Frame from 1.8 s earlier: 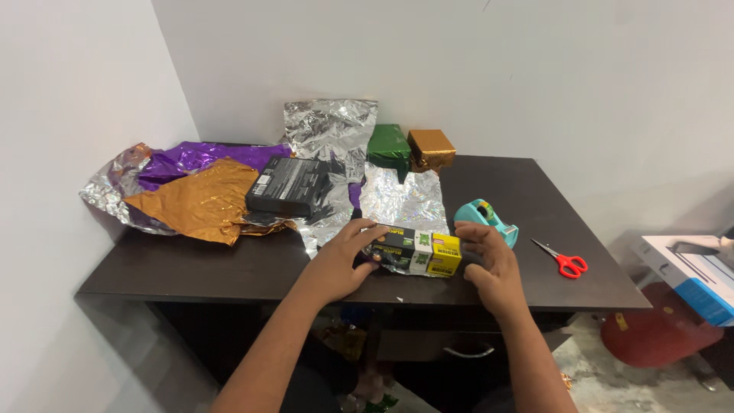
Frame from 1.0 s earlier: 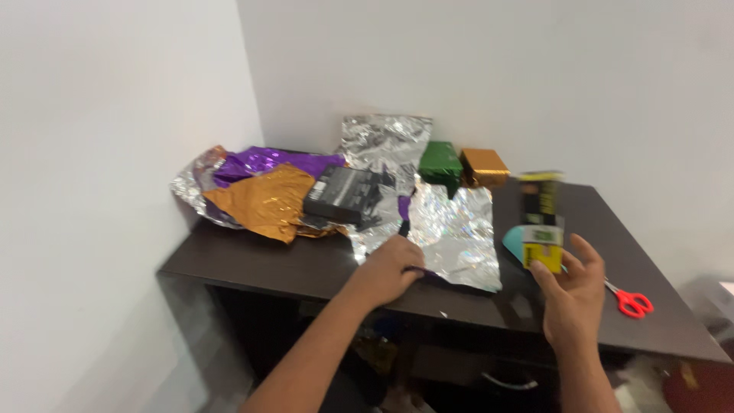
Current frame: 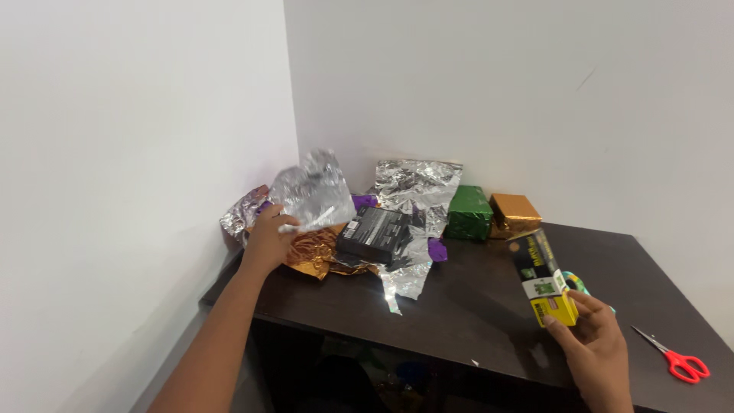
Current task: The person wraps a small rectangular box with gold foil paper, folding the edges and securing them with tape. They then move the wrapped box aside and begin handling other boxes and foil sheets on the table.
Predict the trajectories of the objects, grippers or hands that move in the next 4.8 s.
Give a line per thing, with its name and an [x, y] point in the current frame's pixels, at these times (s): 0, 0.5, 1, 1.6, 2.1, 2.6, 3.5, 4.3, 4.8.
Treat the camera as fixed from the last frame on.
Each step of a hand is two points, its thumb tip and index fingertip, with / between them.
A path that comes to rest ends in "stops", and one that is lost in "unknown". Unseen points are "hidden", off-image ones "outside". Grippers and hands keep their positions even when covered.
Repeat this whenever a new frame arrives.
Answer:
black and yellow carton: [542, 279] [511, 296] stops
small silver foil sheet with purple back: [312, 193] [316, 207] [349, 198] [398, 184] [400, 206] stops
crinkled gold foil sheet: [312, 249] [302, 251] [325, 196] [374, 161] [377, 249] [374, 266] stops
long gold foil sheet with silver back: hidden hidden hidden hidden [278, 220] [278, 220] [279, 221] [305, 197] [298, 180]
purple foil sheet: [360, 203] [360, 203] [360, 203] [360, 203] [360, 203] [360, 203] [360, 203] [324, 215] [324, 214]
left hand: [294, 234]/[295, 219] [293, 266]/[304, 256] [301, 164]/[302, 162] [343, 129]/[341, 130] [385, 275]/[385, 245] [269, 242]/[259, 234] [263, 242]/[264, 256] [287, 196]/[282, 202] [277, 154]/[283, 150]
right hand: [551, 318]/[572, 296] [530, 322]/[550, 298] [532, 323]/[550, 299] [529, 318]/[547, 296] [527, 324]/[545, 300] stops

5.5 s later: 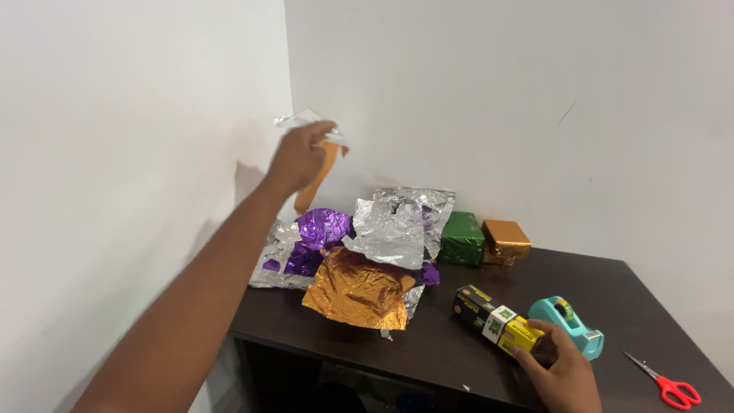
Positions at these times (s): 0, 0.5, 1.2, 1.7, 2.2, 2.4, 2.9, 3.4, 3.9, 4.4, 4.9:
black and yellow carton: [495, 321] [525, 305] [602, 315] [590, 314] [569, 308] [538, 313] [500, 348] [517, 330] [535, 309] [527, 314] [523, 319]
long gold foil sheet with silver back: [320, 155] [480, 182] [499, 359] [472, 409] [467, 358] [473, 347] [474, 360] [475, 360] [444, 289] [398, 213] [397, 274]
left hand: [317, 145]/[332, 123] [438, 180]/[455, 158] [402, 301]/[414, 290] [414, 339]/[428, 314] [455, 293]/[460, 263] [447, 287]/[453, 249] [416, 401]/[421, 340] outside/[441, 365] [382, 274]/[378, 273] [337, 214]/[329, 221] [340, 248]/[328, 242]
right hand: [516, 346]/[531, 325] [535, 340]/[561, 321] [594, 352]/[629, 344] [595, 354]/[615, 333] [579, 355]/[592, 325] [562, 357]/[573, 324] [530, 391]/[539, 348] [531, 377]/[552, 348] [529, 340]/[558, 333] [523, 345]/[556, 336] [522, 347]/[551, 337]

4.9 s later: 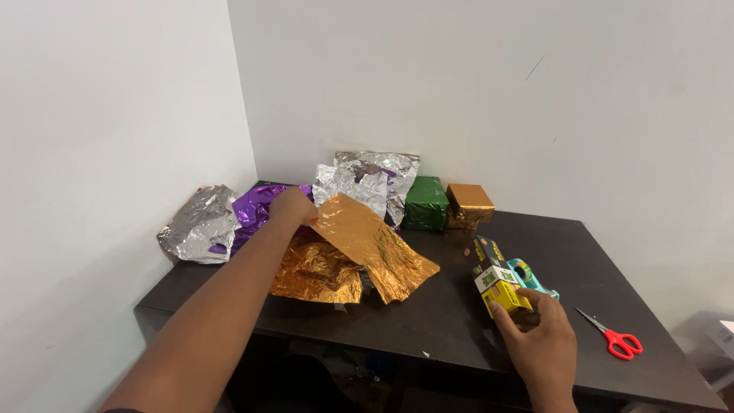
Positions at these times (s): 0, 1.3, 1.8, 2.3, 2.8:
crinkled gold foil sheet: [318, 273] [327, 261] [284, 193] [238, 196] [224, 195]
long gold foil sheet with silver back: [373, 244] [293, 203] [323, 184] hidden hidden
left hand: [312, 220]/[300, 215] [339, 291]/[330, 240] [269, 178]/[261, 174] [218, 197]/[199, 208] [314, 194]/[310, 178]

